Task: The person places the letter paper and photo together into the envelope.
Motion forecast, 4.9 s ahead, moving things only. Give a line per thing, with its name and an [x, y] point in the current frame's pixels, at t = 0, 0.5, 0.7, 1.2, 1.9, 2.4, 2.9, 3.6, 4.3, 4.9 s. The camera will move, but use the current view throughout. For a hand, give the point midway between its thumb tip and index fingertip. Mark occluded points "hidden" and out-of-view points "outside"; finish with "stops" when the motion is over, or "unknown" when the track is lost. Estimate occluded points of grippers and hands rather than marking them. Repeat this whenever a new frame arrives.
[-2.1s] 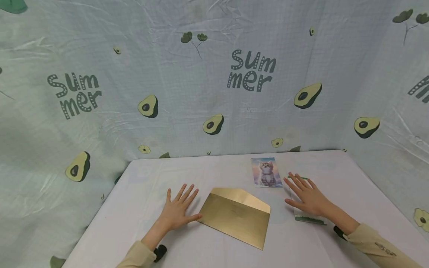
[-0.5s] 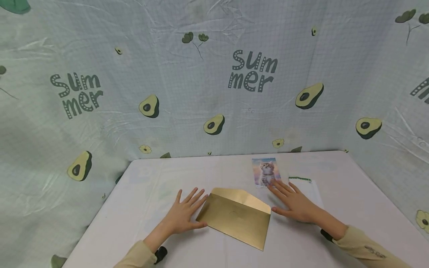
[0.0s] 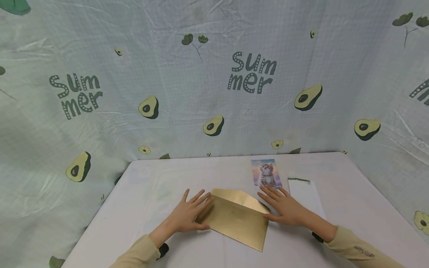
left hand: [209, 212] [213, 213] [215, 213] [216, 217] [214, 214] stops
right hand: [258, 204] [250, 207] [249, 209] [249, 212] unknown

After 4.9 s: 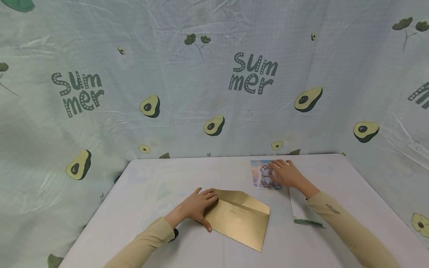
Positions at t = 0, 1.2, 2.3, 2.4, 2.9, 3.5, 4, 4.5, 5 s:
kitten photo: [265, 174] [266, 175] [265, 177] [265, 176] [270, 163] [262, 179] [256, 193] [242, 197] [239, 198]
right hand: [267, 170] [261, 167] [266, 164] [267, 163] [282, 155] [276, 172] [265, 184] [254, 189] [253, 189]

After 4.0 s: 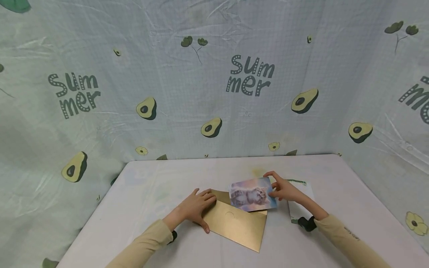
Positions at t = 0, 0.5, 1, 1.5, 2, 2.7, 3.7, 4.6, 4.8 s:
kitten photo: [253, 194] [240, 198] [236, 199] [238, 204] [236, 205] [237, 206] stops
right hand: [263, 185] [251, 190] [250, 190] [252, 195] [247, 200] [249, 209] [254, 202] [289, 182] [288, 183]

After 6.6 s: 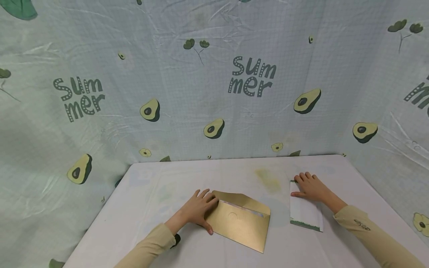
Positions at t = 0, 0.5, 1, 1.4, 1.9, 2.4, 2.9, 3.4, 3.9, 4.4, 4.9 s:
folded white letter paper with green borders: [306, 205] [306, 205] [306, 204] [309, 200] [312, 196] [309, 186] [297, 178] [280, 184] [274, 188] [264, 196] [246, 198]
right hand: [290, 187] [292, 189] [294, 184] [298, 179] [308, 169] [318, 166] [315, 168] [299, 176] [292, 178] [278, 185] [262, 190]

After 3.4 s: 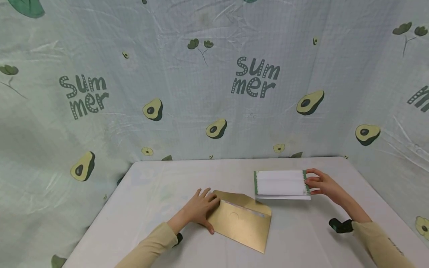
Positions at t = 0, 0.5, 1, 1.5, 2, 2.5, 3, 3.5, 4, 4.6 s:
folded white letter paper with green borders: [282, 185] [276, 189] [266, 196] [248, 198] [242, 199] [243, 203] [243, 206] stops
right hand: [301, 177] [294, 179] [280, 186] [264, 190] [259, 195] [257, 200] [256, 206] [248, 203] [243, 201] [240, 204]

